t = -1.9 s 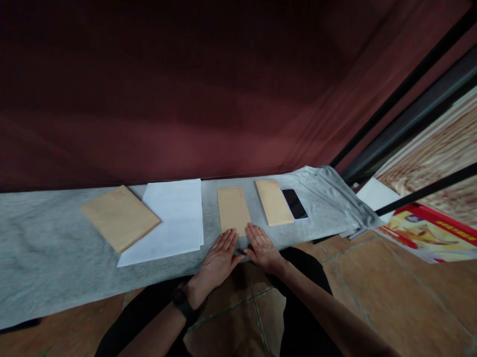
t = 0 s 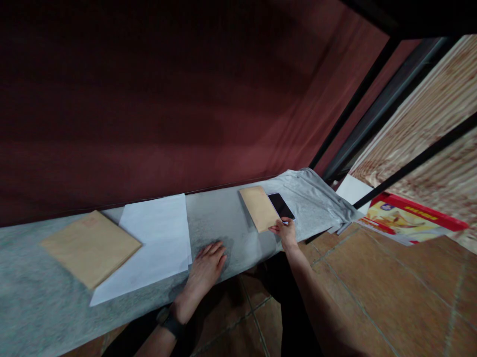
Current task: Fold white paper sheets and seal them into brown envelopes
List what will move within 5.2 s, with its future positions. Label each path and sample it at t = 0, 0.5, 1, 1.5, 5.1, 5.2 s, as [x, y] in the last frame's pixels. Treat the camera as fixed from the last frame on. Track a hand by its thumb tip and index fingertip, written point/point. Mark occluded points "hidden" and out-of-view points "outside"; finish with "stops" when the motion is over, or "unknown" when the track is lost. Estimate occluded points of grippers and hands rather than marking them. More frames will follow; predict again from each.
white paper sheet: [153, 244] [153, 244] [153, 244] [153, 244] [225, 225] [225, 226]
left hand: [223, 257]/[227, 250] [223, 259]/[228, 251] [223, 260]/[228, 252] [210, 252]/[214, 246] unknown
right hand: [277, 219]/[283, 220] [275, 219]/[280, 222] [278, 220]/[278, 223] [253, 224]/[247, 219] [240, 215]/[239, 212] [241, 216]/[241, 206]

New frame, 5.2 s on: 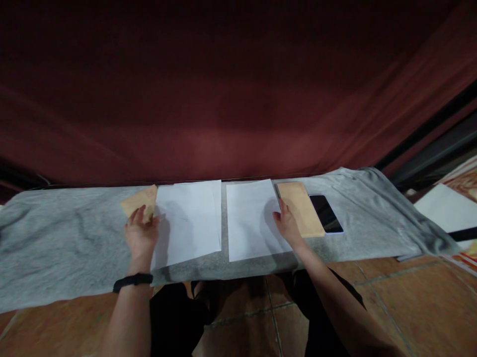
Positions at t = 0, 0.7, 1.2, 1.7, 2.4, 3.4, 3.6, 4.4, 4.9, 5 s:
left hand: [156, 216]/[147, 208] [252, 233]/[244, 215] [239, 232]/[231, 216] [252, 213]/[253, 201] [264, 200]/[264, 192] [264, 226]/[264, 214] [269, 247]/[270, 231] [256, 272]/[258, 250] [236, 259]/[249, 247] [236, 258]/[247, 247]
right hand: [275, 213]/[276, 201] [258, 229]/[261, 213] [266, 236]/[273, 219] [253, 209]/[252, 202] [264, 208]/[266, 197] [264, 213]/[264, 204] [264, 217]/[264, 206] [262, 240]/[264, 221] [266, 262]/[265, 233] [268, 263]/[265, 234]

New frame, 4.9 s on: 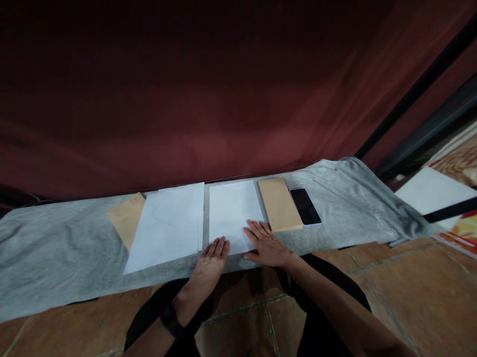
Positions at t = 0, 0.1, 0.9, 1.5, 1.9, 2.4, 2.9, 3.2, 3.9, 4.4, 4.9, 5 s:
left hand: [216, 258]/[230, 245] [215, 257]/[228, 245] [211, 227]/[212, 225] [209, 234]/[210, 237] [210, 230]/[211, 233] [211, 230]/[208, 220] [216, 228]/[215, 216] [236, 234]/[236, 217] [220, 226]/[211, 214] [235, 219]/[233, 205] [223, 217]/[214, 208] [220, 218]/[211, 208]
right hand: [246, 258]/[245, 230] [247, 259]/[244, 232] [252, 217]/[251, 219] [255, 224]/[254, 227] [255, 223]/[253, 218] [256, 223]/[257, 206] [247, 222]/[245, 209] [227, 228]/[228, 215] [244, 223]/[250, 208] [231, 211]/[232, 204] [238, 215]/[248, 201] [240, 216]/[250, 202]

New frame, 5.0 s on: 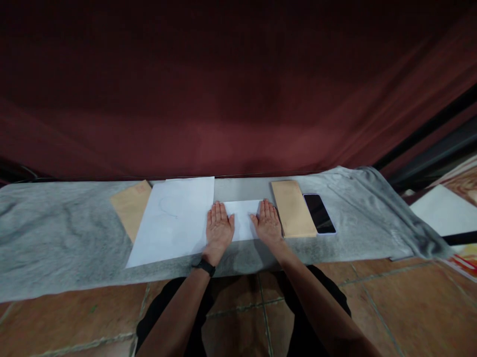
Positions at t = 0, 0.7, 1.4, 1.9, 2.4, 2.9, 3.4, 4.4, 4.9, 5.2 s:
white paper sheet: [243, 219] [243, 219] [243, 219] [243, 219] [243, 219] [243, 219] [243, 219] [252, 208] [245, 220] [246, 222]
left hand: [231, 216]/[221, 205] [239, 230]/[237, 214] [234, 231]/[227, 215] [242, 224]/[243, 209] [235, 218]/[229, 204] [235, 226]/[229, 212] [228, 242]/[241, 228] [235, 219]/[221, 202] [227, 219]/[215, 197] [228, 220]/[222, 199]
right hand: [252, 216]/[263, 202] [245, 229]/[248, 213] [254, 227]/[262, 211] [242, 219]/[242, 208] [248, 216]/[256, 202] [255, 222]/[261, 207] [248, 228]/[248, 215] [267, 208]/[266, 204] [272, 221]/[271, 208] [268, 221]/[264, 209]

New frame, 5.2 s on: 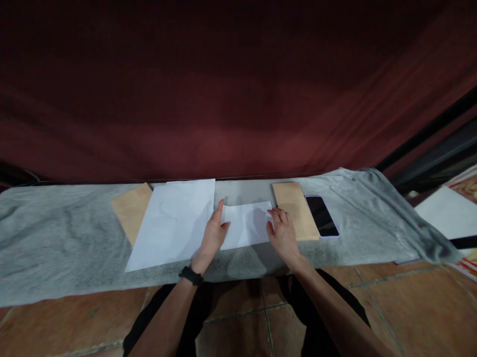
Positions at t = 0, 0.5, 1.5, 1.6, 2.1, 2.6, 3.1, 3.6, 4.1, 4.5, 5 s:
left hand: [228, 223]/[223, 201] [234, 224]/[235, 207] [248, 248]/[252, 230] [245, 248]/[252, 233] [236, 249]/[247, 245] [240, 247]/[244, 247] [248, 222]/[245, 210] [241, 221]/[231, 207] [240, 229]/[237, 212] [239, 232]/[232, 215] [240, 235]/[235, 217]
right hand: [270, 224]/[265, 212] [246, 234]/[245, 219] [256, 225]/[259, 210] [255, 225]/[259, 210] [251, 225]/[255, 211] [247, 223]/[249, 209] [250, 222]/[247, 210] [250, 222]/[261, 207] [250, 233]/[252, 216] [250, 236]/[259, 218] [253, 236]/[258, 218]

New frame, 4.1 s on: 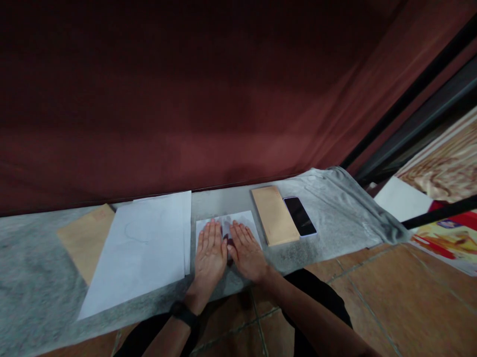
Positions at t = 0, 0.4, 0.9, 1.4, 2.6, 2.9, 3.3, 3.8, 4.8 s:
left hand: [222, 243]/[216, 225] [220, 246]/[212, 229] [222, 250]/[214, 230] [223, 245]/[214, 229] [230, 254]/[232, 235] [227, 265]/[227, 243] [223, 267]/[210, 244] [236, 270]/[233, 245] [237, 257]/[231, 235]
right hand: [231, 246]/[233, 227] [233, 249]/[241, 227] [235, 248]/[239, 228] [237, 238]/[240, 221] [234, 251]/[231, 233] [237, 261]/[238, 238] [240, 262]/[248, 236] [236, 257]/[236, 235] [234, 232]/[233, 219]

